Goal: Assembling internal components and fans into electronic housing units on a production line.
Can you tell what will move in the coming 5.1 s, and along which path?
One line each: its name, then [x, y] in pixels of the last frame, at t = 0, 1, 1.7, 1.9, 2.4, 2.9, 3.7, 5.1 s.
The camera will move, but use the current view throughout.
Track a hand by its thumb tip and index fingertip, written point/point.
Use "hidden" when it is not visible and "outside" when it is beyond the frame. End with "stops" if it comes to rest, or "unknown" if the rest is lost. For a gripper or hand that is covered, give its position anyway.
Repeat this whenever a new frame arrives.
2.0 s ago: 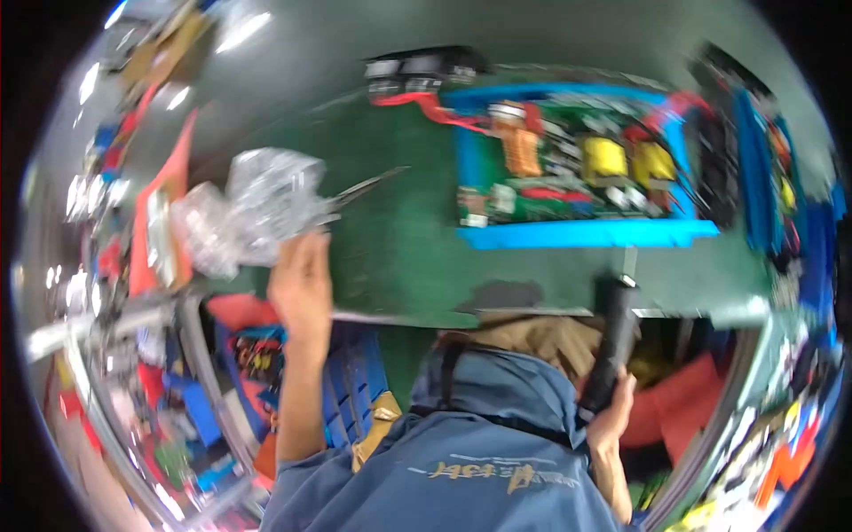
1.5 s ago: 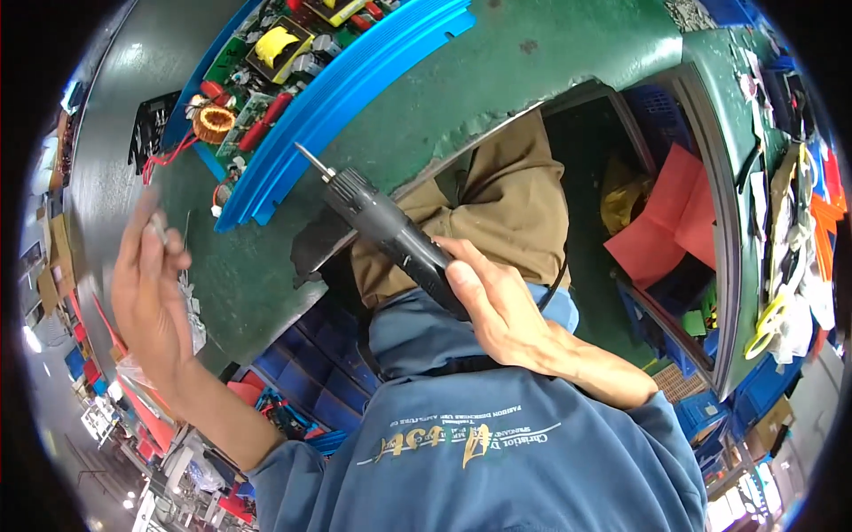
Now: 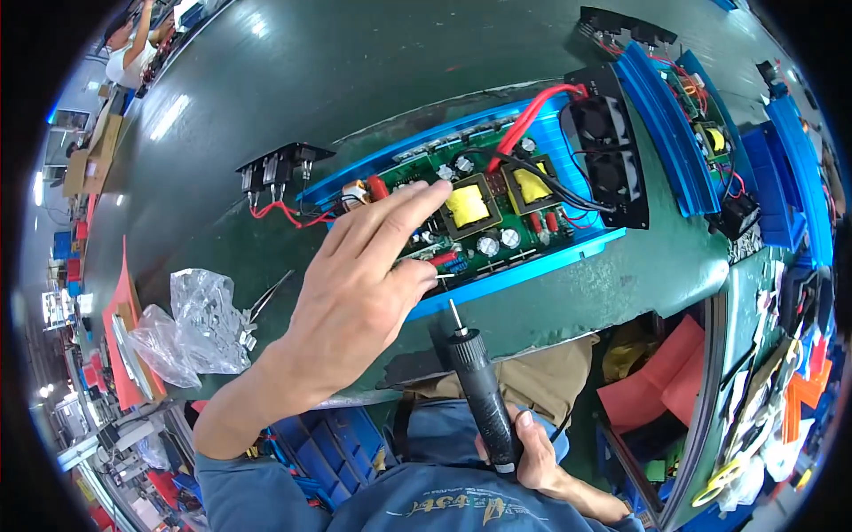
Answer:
black electric screwdriver: [482, 392] [473, 382] [472, 407] [492, 416] [507, 403] [491, 394] [478, 403] [548, 430]
blue housing unit with circuit board: [473, 210] [473, 210] [473, 210] [473, 210] [473, 210] [473, 210] [473, 210] [404, 63]
left hand: [415, 286]/[414, 271] [414, 316]/[419, 290] [379, 317]/[371, 289] [246, 333]/[233, 324] [211, 318]/[211, 314] [372, 273]/[379, 260] [395, 303]/[408, 293] [379, 124]/[356, 113]
right hand: [525, 411]/[473, 419] [528, 415]/[473, 415] [571, 402]/[531, 401] [574, 411]/[534, 403] [508, 427]/[491, 395] [497, 416]/[479, 389] [527, 405]/[469, 419] [565, 414]/[528, 403]

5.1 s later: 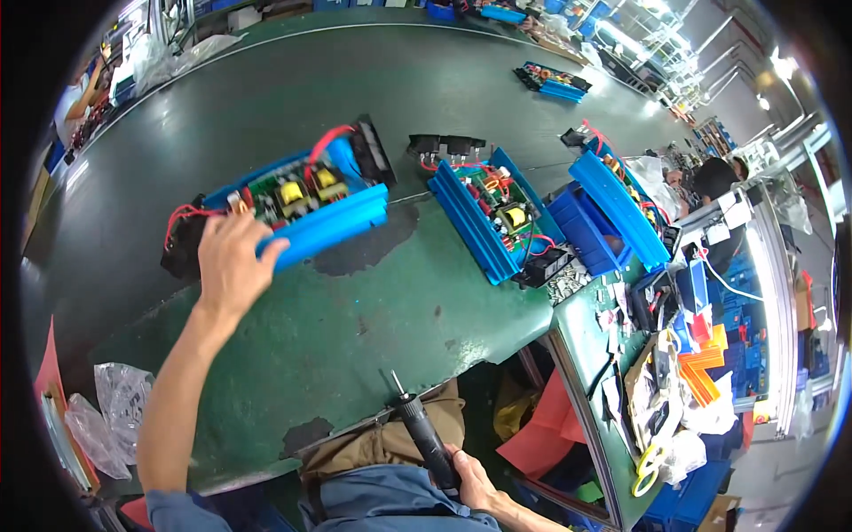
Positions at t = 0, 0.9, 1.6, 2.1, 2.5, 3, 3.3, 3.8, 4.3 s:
black electric screwdriver: [426, 442] [455, 302] stops
blue housing unit with circuit board: [296, 202] [209, 166] stops
blue housing unit with circuit board: [622, 202] [613, 187] [549, 178] [341, 330] [363, 317] [388, 313] [391, 301] [379, 284] [377, 284]
left hand: [277, 247]/[262, 238] [340, 236]/[338, 218] [282, 279]/[292, 261] [199, 384]/[229, 358] [269, 330]/[262, 317] [334, 331]/[326, 320] [242, 329]/[226, 313] [275, 321]/[281, 313] [308, 336]/[276, 298]
right hand: [455, 451]/[424, 456] [624, 232]/[639, 211] [578, 261]/[601, 238] [412, 353]/[406, 348] [434, 321]/[418, 308] [427, 291]/[435, 277] [404, 259]/[388, 244] [399, 235]/[381, 220] [480, 248]/[482, 234]

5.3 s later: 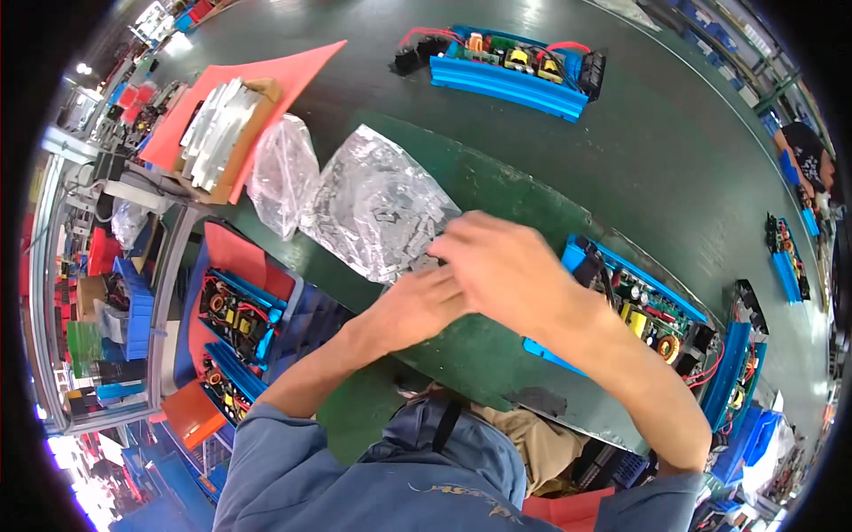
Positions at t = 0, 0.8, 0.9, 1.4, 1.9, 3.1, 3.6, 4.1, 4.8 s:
blue housing unit with circuit board: [787, 259] [787, 259] [787, 259] [787, 259] [787, 259] [750, 222] [797, 382] [763, 447] [767, 441]
metal tweezers: hidden [428, 305] [425, 303] [429, 290] [521, 316] [335, 180] [394, 156] [437, 154] [408, 147]
small metal clip: hidden hidden hidden [522, 322] [570, 350] hidden [425, 163] [476, 166] [461, 160]
left hand: [461, 311]/[472, 301] [455, 323]/[453, 309] [450, 315]/[448, 302] [430, 297]/[437, 276] [518, 321]/[519, 304] [337, 164]/[345, 158] [399, 154]/[406, 144] [437, 153]/[443, 141] [414, 155]/[421, 141]
right hand: [467, 267]/[451, 251] [409, 237]/[406, 235] [415, 233]/[413, 228] [532, 319]/[530, 306] [579, 356]/[581, 337] [759, 250]/[767, 239] [783, 409]/[793, 404] [747, 464]/[759, 462] [755, 457]/[769, 452]

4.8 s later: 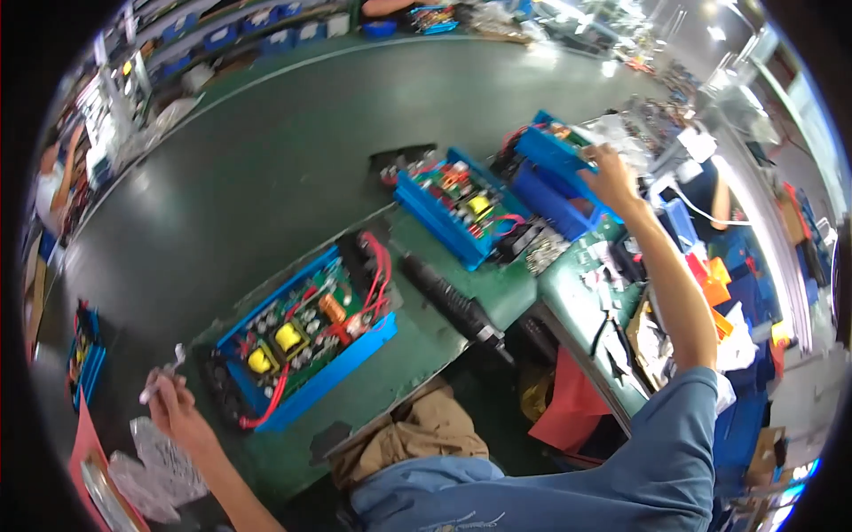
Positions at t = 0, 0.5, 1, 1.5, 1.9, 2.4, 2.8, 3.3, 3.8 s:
black electric screwdriver: [450, 299] [447, 293] [386, 434] [374, 429] [385, 429] [377, 428] [382, 435] [403, 436] [402, 444]
metal tweezers: [160, 379] [276, 374] [267, 366] [272, 362] [279, 363] [273, 359] [274, 365] [305, 378] [307, 382]
small metal clip: [180, 352] [314, 358] hidden hidden hidden hidden hidden [332, 352] [335, 354]
left hand: [162, 382]/[158, 369] [288, 371]/[282, 366] [279, 361]/[270, 350] [286, 358]/[278, 347] [294, 360]/[288, 351] [290, 355]/[280, 343] [295, 363]/[287, 357] [313, 375]/[305, 363] [317, 380]/[309, 361]
right hand: [576, 174]/[580, 156] [468, 326]/[479, 290] [419, 474]/[415, 447] [399, 463]/[394, 434] [424, 438]/[403, 437] [414, 440]/[399, 436] [418, 426]/[392, 460] [435, 426]/[407, 462] [422, 472]/[406, 471]

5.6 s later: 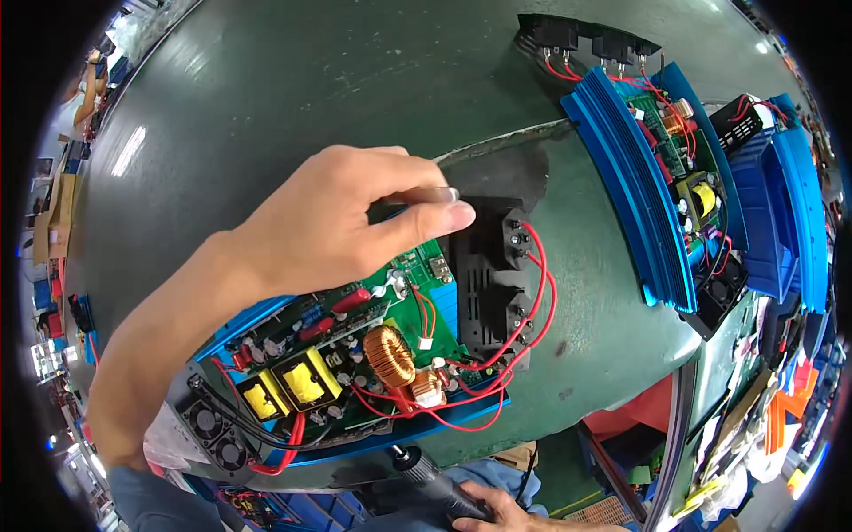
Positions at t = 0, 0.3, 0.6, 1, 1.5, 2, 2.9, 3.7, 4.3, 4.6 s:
black electric screwdriver: [439, 487] [438, 488] [441, 489] [437, 488] [435, 489] [435, 490] [432, 486] [449, 485] [463, 482] [560, 460]
metal tweezers: [419, 197] [405, 207] [410, 199] [414, 193] [392, 190] hidden hidden [372, 461] [367, 467] [204, 526]
left hand: [453, 227]/[427, 220] [446, 235]/[419, 223] [450, 224]/[423, 219] [444, 208]/[414, 218] [431, 208]/[429, 199] [288, 404]/[276, 367] [336, 450]/[300, 435] [352, 447]/[350, 422] [344, 453]/[336, 427] [177, 499]/[180, 473]
right hand: [450, 526]/[443, 502] [449, 529]/[443, 505] [448, 530]/[443, 505] [445, 531]/[441, 505] [443, 531]/[438, 506] [442, 531]/[439, 509] [439, 530]/[434, 505] [496, 503]/[443, 491] [502, 489]/[447, 498] [569, 486]/[541, 453]

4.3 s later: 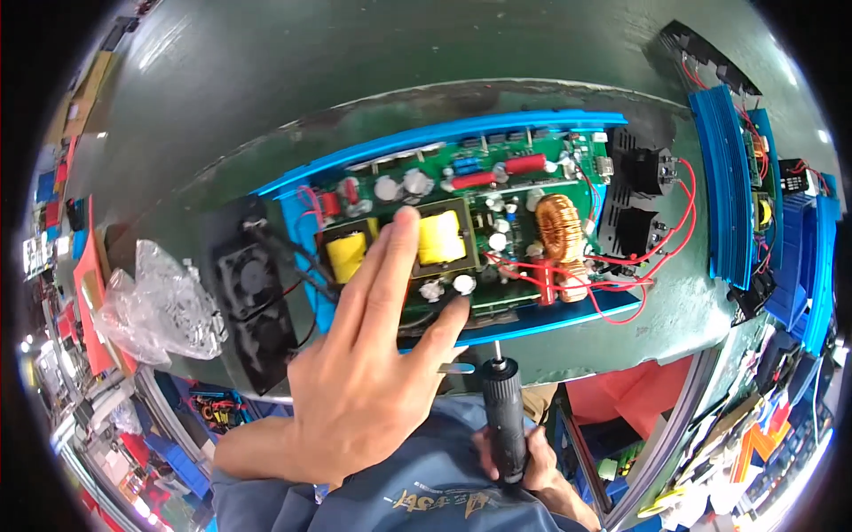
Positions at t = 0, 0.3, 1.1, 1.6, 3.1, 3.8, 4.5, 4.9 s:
black electric screwdriver: [505, 416] [598, 411] [671, 373] [671, 373] [623, 379] [426, 408] [430, 410] [444, 420]
metal tweezers: [455, 368] [191, 436] [448, 410] [395, 373] hidden hidden hidden hidden
left hand: [422, 351]/[438, 312] [162, 394]/[175, 358] [393, 365]/[275, 321] [401, 350]/[380, 348] [319, 307]/[324, 288] [306, 295]/[301, 288] [318, 275]/[318, 261] [342, 305]/[345, 299]
right hand: [541, 431]/[470, 435] [600, 441]/[572, 405] [449, 282]/[462, 260] [429, 214]/[456, 190] [596, 404]/[618, 380] [427, 453]/[447, 414] [473, 429]/[437, 410] [484, 425]/[434, 437]

